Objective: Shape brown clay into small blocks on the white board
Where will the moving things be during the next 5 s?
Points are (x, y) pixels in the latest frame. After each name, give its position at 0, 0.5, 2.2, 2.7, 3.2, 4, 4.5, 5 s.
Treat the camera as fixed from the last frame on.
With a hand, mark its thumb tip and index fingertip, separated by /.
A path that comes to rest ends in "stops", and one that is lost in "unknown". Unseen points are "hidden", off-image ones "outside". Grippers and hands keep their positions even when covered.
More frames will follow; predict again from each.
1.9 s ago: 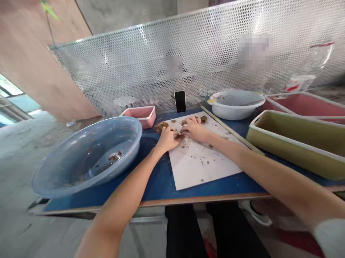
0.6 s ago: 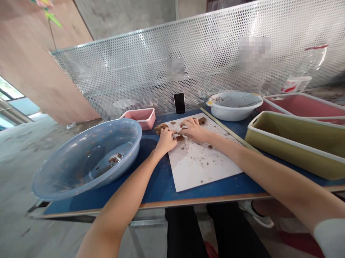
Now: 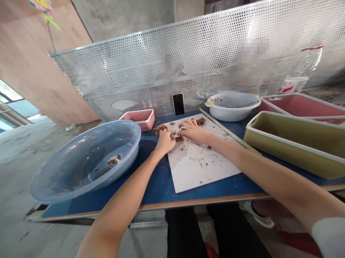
left hand: (172, 138)/(175, 135) (174, 138)/(177, 136) (172, 138)/(180, 135) (171, 136)/(177, 133) (180, 140)/(178, 137) stops
right hand: (185, 133)/(178, 135) (183, 134)/(180, 136) (274, 130)/(278, 135) (255, 119)/(258, 121) (182, 132)/(182, 135) (181, 135)/(183, 138) stops

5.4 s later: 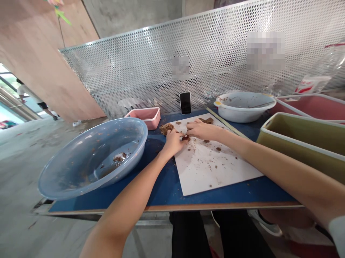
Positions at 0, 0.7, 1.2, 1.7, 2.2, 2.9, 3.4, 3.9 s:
right hand: (191, 133)/(190, 137) (190, 133)/(191, 137) (198, 137)/(191, 136) (197, 139)/(190, 138) stops

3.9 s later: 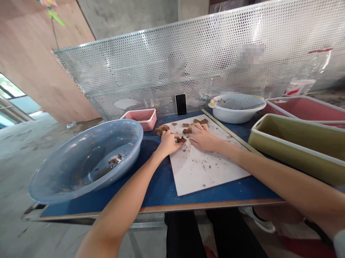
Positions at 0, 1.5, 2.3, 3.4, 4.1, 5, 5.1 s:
left hand: (182, 143)/(180, 142) (180, 141)/(182, 137) (180, 140)/(183, 138) (178, 140)/(182, 139) (175, 140)/(179, 136) (183, 143)/(182, 141) unknown
right hand: (190, 139)/(188, 139) (189, 140)/(184, 140) (189, 141)/(184, 139) (181, 136)/(183, 138) (182, 137)/(182, 139) (188, 135)/(186, 136) (189, 134)/(187, 136)

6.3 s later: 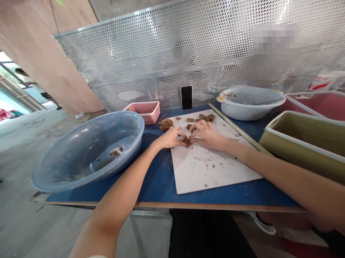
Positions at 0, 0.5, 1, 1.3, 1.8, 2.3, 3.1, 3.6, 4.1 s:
left hand: (186, 146)/(187, 140) (186, 146)/(188, 141) (186, 146)/(186, 141) (186, 146)/(185, 141) (186, 145)/(185, 138) (175, 125)/(179, 123) (158, 128)/(161, 114) (160, 129)/(159, 113) (161, 127)/(159, 114)
right hand: (190, 140)/(189, 141) (189, 140)/(190, 142) (195, 135)/(192, 135) (195, 134)/(193, 135) (196, 134)/(193, 135) (194, 136)/(193, 136) (186, 123)/(185, 124) (168, 130)/(170, 125) (170, 127)/(170, 128)

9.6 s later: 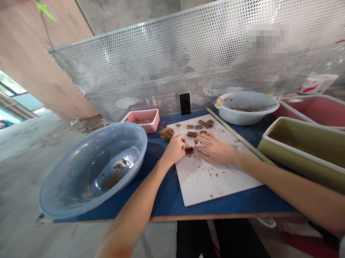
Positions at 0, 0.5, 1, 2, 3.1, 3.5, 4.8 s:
thin sculpting stick: (201, 150) (202, 151) (202, 150) (204, 146) (202, 144) (205, 143) hidden
left hand: (181, 147)/(191, 150) (179, 146)/(191, 148) (180, 147)/(192, 148) (173, 139)/(176, 132) (174, 137)/(167, 125) (175, 136)/(167, 125) (163, 136)/(165, 126)
right hand: (198, 151)/(196, 152) (198, 150)/(195, 152) (198, 150)/(193, 152) (196, 146)/(204, 154) (197, 143)/(193, 147) (197, 141)/(200, 150) (171, 135)/(170, 135)

